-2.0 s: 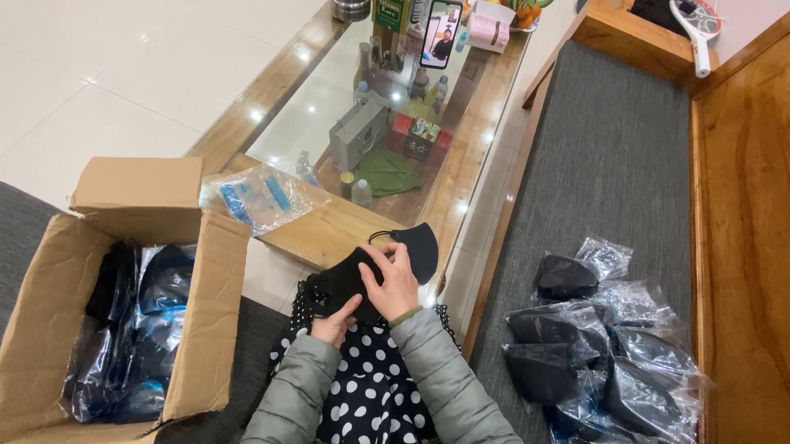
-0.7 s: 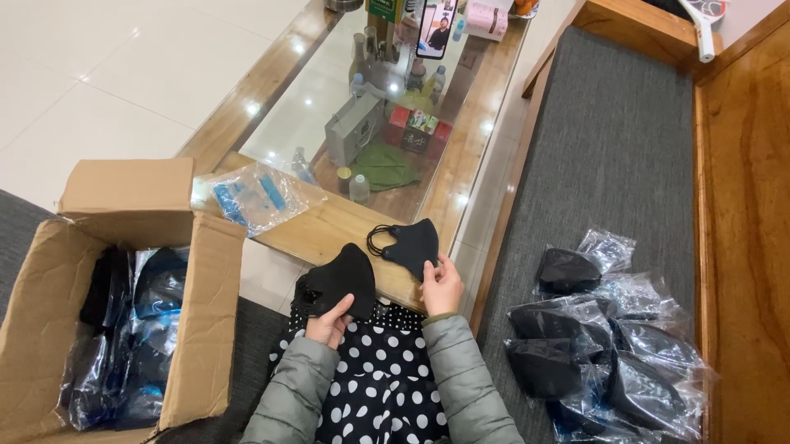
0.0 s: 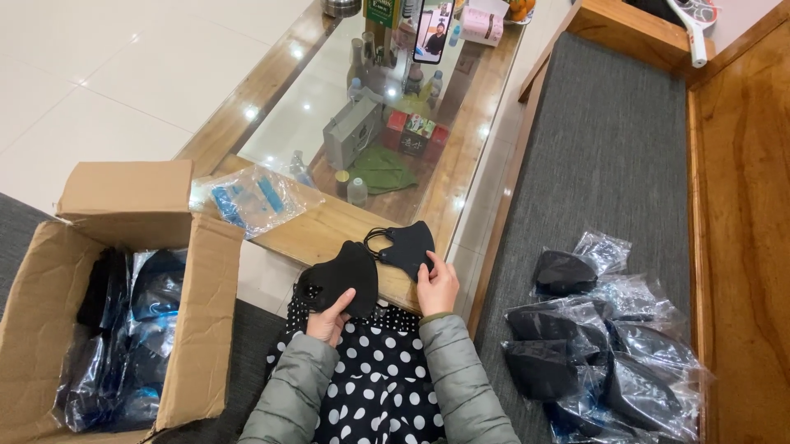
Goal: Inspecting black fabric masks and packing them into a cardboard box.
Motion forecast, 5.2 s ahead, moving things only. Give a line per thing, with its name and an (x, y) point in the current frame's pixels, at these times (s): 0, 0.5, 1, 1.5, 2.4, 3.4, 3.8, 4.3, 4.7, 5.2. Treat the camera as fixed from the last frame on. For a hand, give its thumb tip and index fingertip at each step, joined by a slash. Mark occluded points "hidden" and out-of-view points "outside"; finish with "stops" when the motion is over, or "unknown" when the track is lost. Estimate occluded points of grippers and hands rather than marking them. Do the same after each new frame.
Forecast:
black fabric mask: hidden hidden hidden (350, 274) (411, 248) stops
right hand: (425, 265)/(429, 253) (427, 266)/(431, 251) (360, 264)/(358, 250) (361, 292)/(364, 282) (429, 263)/(435, 260) (417, 266)/(423, 254) (415, 269)/(416, 256) (358, 268)/(358, 252) (361, 286)/(364, 268) (377, 284)/(370, 276)

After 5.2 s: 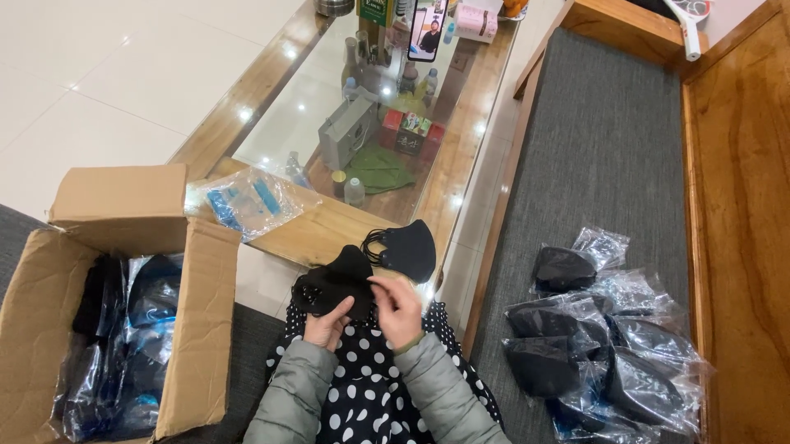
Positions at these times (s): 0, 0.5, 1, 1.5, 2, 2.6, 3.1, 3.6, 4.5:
black fabric mask: (348, 275) (409, 247) (408, 246) (409, 246) (412, 247) (412, 247) (412, 247) hidden hidden
black fabric mask: hidden hidden hidden hidden hidden (345, 278) (363, 267) (408, 248) (408, 246)
right hand: (373, 283)/(366, 276) (426, 264)/(434, 257) (410, 269)/(417, 253) (413, 268)/(418, 252) (355, 273)/(358, 249) (356, 289)/(360, 274) (389, 275)/(391, 267) (428, 262)/(438, 254) (415, 264)/(424, 251)

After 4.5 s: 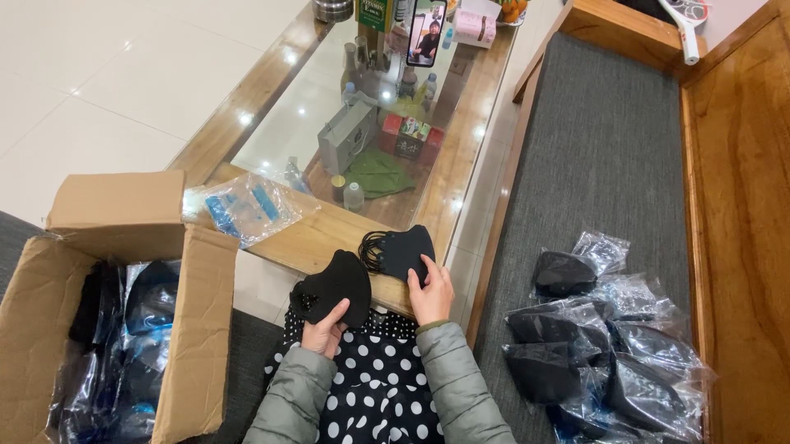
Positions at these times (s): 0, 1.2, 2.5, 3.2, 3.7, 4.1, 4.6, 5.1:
left hand: (349, 302)/(333, 282) (357, 308)/(348, 289) (347, 307)/(336, 286) (347, 303)/(333, 284) (349, 306)/(337, 284) (356, 311)/(345, 287) (357, 310)/(347, 289) (350, 307)/(339, 285)
right hand: (413, 270)/(422, 256) (360, 283)/(363, 271) (420, 265)/(429, 256) (421, 267)/(433, 253) (419, 265)/(421, 253) (361, 277)/(364, 252) (356, 281)/(361, 278) (366, 296)/(365, 288)

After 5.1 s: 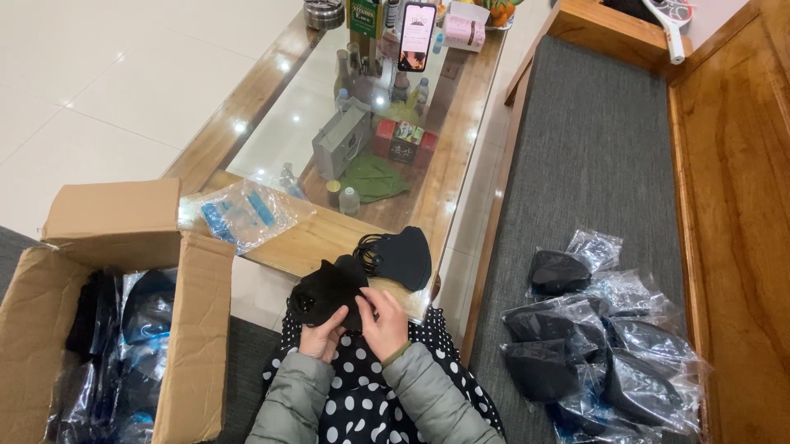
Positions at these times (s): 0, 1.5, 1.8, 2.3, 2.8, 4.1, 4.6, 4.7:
black fabric mask: (341, 286) (401, 253) (402, 253) (401, 254) (406, 253) (406, 253) hidden hidden
black fabric mask: hidden hidden hidden hidden hidden (351, 281) (402, 254) (401, 254)
right hand: (359, 298)/(359, 290) (417, 269)/(424, 256) (420, 268)/(431, 253) (418, 269)/(416, 256) (368, 285)/(370, 267) (379, 283)/(372, 278) (420, 268)/(428, 258) (420, 269)/(428, 257)

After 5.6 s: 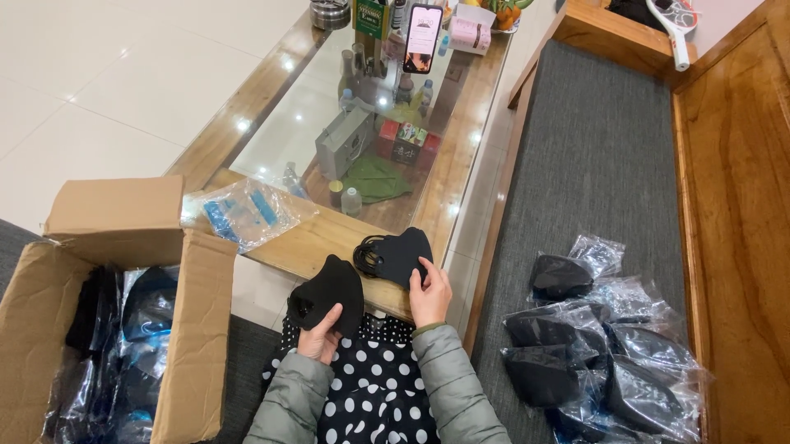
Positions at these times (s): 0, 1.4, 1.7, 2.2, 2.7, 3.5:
black fabric mask: hidden hidden (344, 291) (356, 281) (403, 253) (405, 251)
left hand: (340, 309)/(328, 289) (357, 312)/(349, 297) (349, 306)/(337, 286) (345, 308)/(330, 287) (339, 306)/(327, 285) (340, 303)/(328, 284)
right hand: (417, 271)/(419, 258) (359, 289)/(360, 285) (359, 305)/(361, 296) (382, 290)/(376, 279) (418, 269)/(425, 260) (407, 272)/(418, 252)

